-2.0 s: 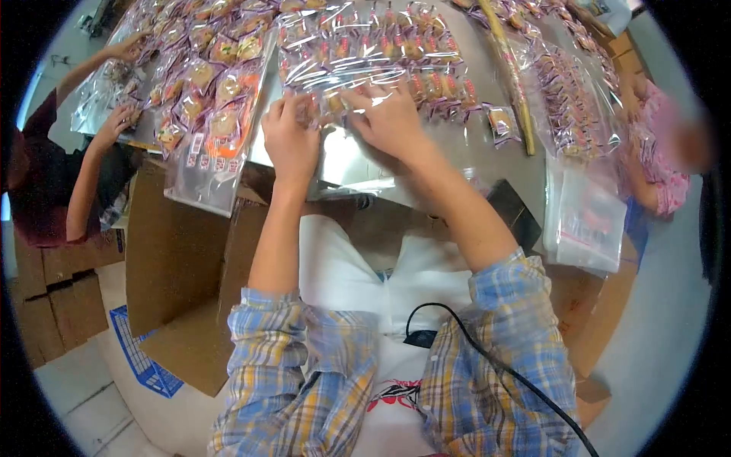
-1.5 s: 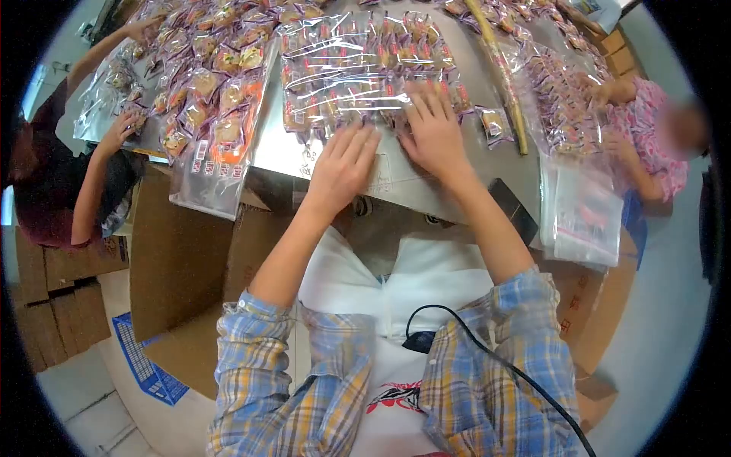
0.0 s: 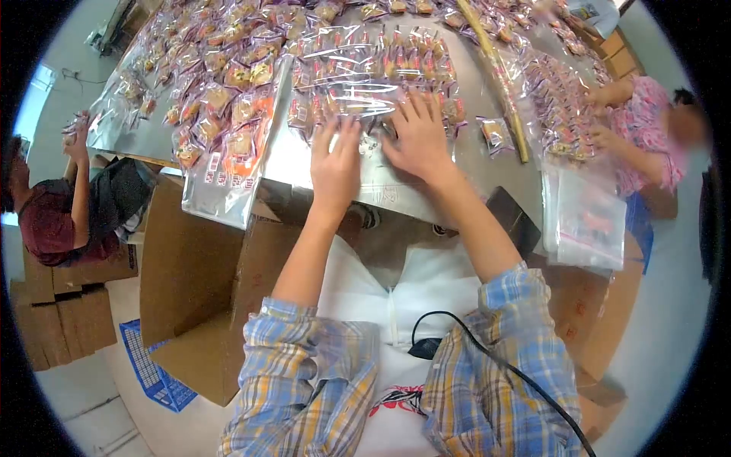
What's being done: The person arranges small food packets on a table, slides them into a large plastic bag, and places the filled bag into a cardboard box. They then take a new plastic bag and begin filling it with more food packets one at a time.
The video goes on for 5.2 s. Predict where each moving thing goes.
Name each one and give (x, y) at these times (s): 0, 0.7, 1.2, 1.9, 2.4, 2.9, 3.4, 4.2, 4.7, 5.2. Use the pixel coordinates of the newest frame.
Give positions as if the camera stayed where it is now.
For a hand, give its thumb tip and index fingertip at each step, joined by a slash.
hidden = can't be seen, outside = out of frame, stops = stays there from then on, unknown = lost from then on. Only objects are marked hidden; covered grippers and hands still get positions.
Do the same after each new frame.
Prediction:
large clear plastic bag of food packets: (370, 87) (376, 73) (380, 74) (394, 90) (393, 92) (394, 98) (395, 97) (394, 104) (387, 105) (376, 111)
left hand: (357, 146)/(359, 124) (395, 128)/(394, 94) (388, 118)/(390, 99) (389, 173)/(385, 158) (364, 173)/(354, 161) (359, 187)/(357, 174) (356, 194)/(361, 165) (335, 211)/(343, 214) (335, 227)/(339, 225) (285, 222)/(289, 221)
right hand: (385, 137)/(391, 103) (409, 125)/(408, 98) (414, 115)/(408, 91) (445, 188)/(440, 174) (394, 207)/(396, 201) (412, 231)/(410, 226) (519, 344)/(523, 340) (386, 222)/(392, 218) (327, 178)/(326, 178) (310, 194)/(300, 188)

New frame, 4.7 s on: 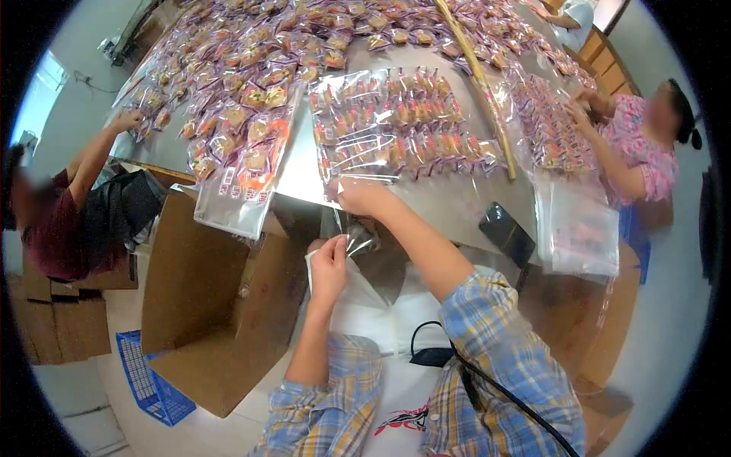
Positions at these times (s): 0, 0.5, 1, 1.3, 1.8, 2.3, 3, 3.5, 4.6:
large clear plastic bag of food packets: (391, 129) (381, 134) (378, 130) (377, 129) stops
left hand: (343, 239)/(346, 238) (296, 233)/(300, 233) (354, 219)/(342, 209) (349, 219)/(341, 201) (305, 199)/(292, 190) (303, 203)/(309, 204) (352, 195)/(355, 170) (354, 182)/(344, 153) (354, 175)/(345, 143)
right hand: (336, 194)/(334, 195) (321, 207)/(311, 202) (317, 204)/(306, 201) (321, 192)/(311, 190) (322, 192)/(313, 184) (308, 188)/(296, 177) (422, 212)/(421, 179) (413, 191)/(417, 157) (365, 174)/(366, 147)

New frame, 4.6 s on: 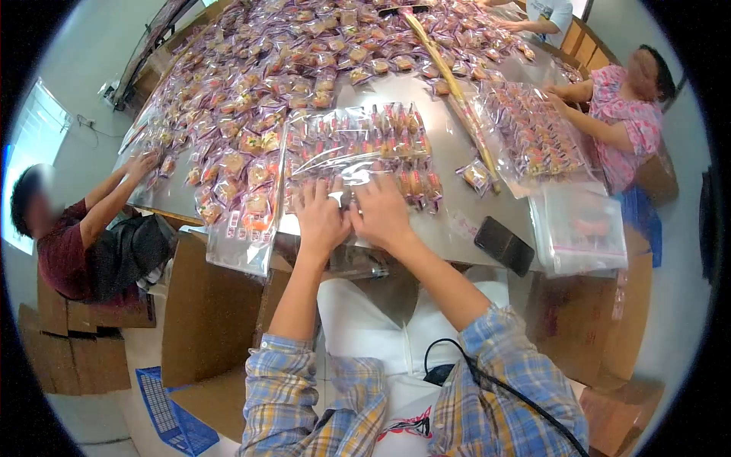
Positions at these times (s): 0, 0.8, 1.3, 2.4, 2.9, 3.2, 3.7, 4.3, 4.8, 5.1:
left hand: (346, 209)/(334, 181) (347, 204)/(336, 187) (346, 203)/(330, 177) (355, 204)/(330, 167) (358, 211)/(332, 175) (354, 209)/(331, 165) (352, 211)/(353, 183) (327, 239)/(284, 217) (314, 228)/(296, 207) (314, 221)/(298, 209)
right hand: (355, 208)/(354, 182) (320, 170)/(321, 155) (326, 163)/(330, 158) (338, 169)/(338, 160) (380, 208)/(382, 171) (385, 197)/(385, 170) (370, 205)/(367, 182) (350, 215)/(335, 190) (327, 213)/(313, 198) (343, 214)/(323, 195)

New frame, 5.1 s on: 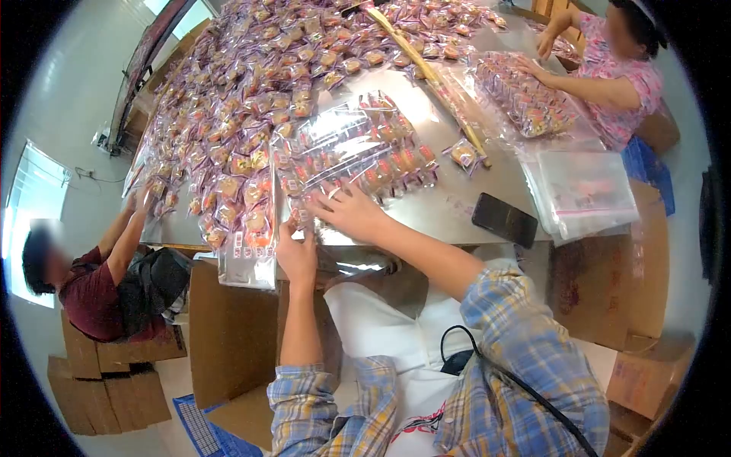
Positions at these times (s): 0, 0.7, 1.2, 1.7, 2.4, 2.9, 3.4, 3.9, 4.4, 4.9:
large clear plastic bag of food packets: (352, 155) (352, 155) (349, 154) (348, 156) (345, 159) (347, 158) (351, 154) (355, 153) (362, 161) (362, 174)
left hand: (310, 228)/(293, 220) (347, 216)/(335, 194) (341, 209)/(329, 188) (328, 206)/(316, 187) (323, 209)/(311, 190) (348, 220)/(335, 196) (363, 211)/(361, 199) (383, 198)/(385, 187) (436, 195)/(434, 172) (367, 298)/(358, 255)
right hand: (336, 217)/(313, 202) (380, 199)/(375, 175) (375, 196)/(373, 175) (369, 202)/(371, 183) (342, 210)/(328, 191) (398, 201)/(382, 171) (401, 204)/(389, 175) (408, 239)/(406, 215) (414, 254)/(411, 222) (476, 241)/(452, 213)

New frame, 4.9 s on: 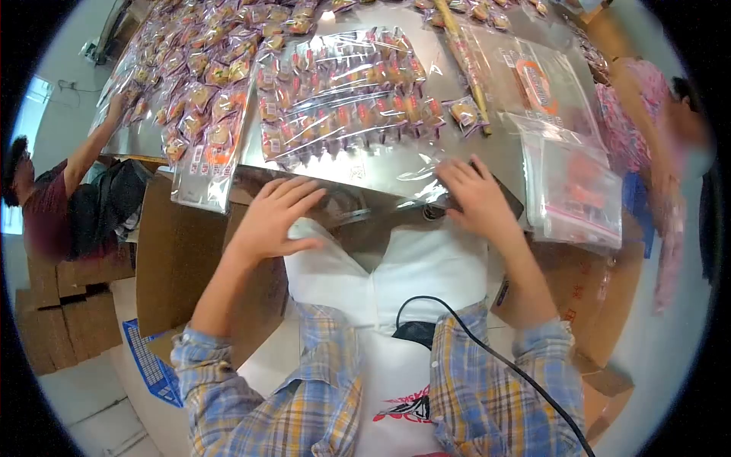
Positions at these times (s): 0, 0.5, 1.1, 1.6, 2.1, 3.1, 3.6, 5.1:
large clear plastic bag of food packets: (346, 101) (339, 103) (339, 126) (343, 123) (340, 135) (341, 137) (343, 138) (338, 131)
left hand: (321, 241)/(321, 190) (275, 224)/(281, 213) (247, 155)/(255, 154) (256, 139)/(264, 141) (246, 140)/(251, 156) (248, 153)/(255, 152) (252, 158)/(249, 171) (258, 150)/(255, 180)
right hand: (455, 208)/(438, 170) (462, 184)/(456, 181) (448, 120)/(443, 119) (431, 103)/(431, 111) (433, 107)/(439, 113) (427, 123)/(442, 130) (429, 131)/(434, 145) (422, 133)/(446, 155)

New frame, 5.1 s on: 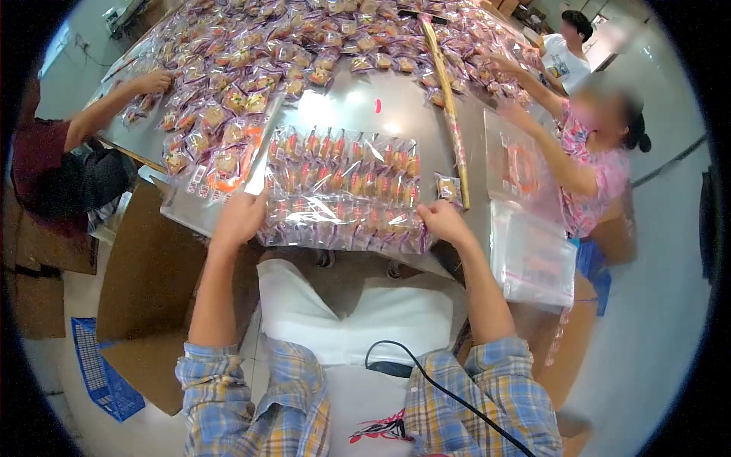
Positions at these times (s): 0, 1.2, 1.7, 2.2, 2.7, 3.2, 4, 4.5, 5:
left hand: (270, 191)/(257, 217) (315, 195)/(262, 195) (301, 188)/(259, 195) (349, 212)/(338, 179) (342, 213)/(333, 190) (339, 217)/(331, 187) (345, 221)/(328, 190) (349, 222)/(329, 197) (284, 290)/(277, 280)
right hand: (413, 204)/(428, 224) (399, 188)/(417, 176) (410, 187)/(428, 174) (382, 204)/(395, 176) (393, 213)/(398, 198) (399, 201)/(405, 199) (398, 208)/(407, 205) (395, 217)/(409, 205) (372, 257)/(375, 214)

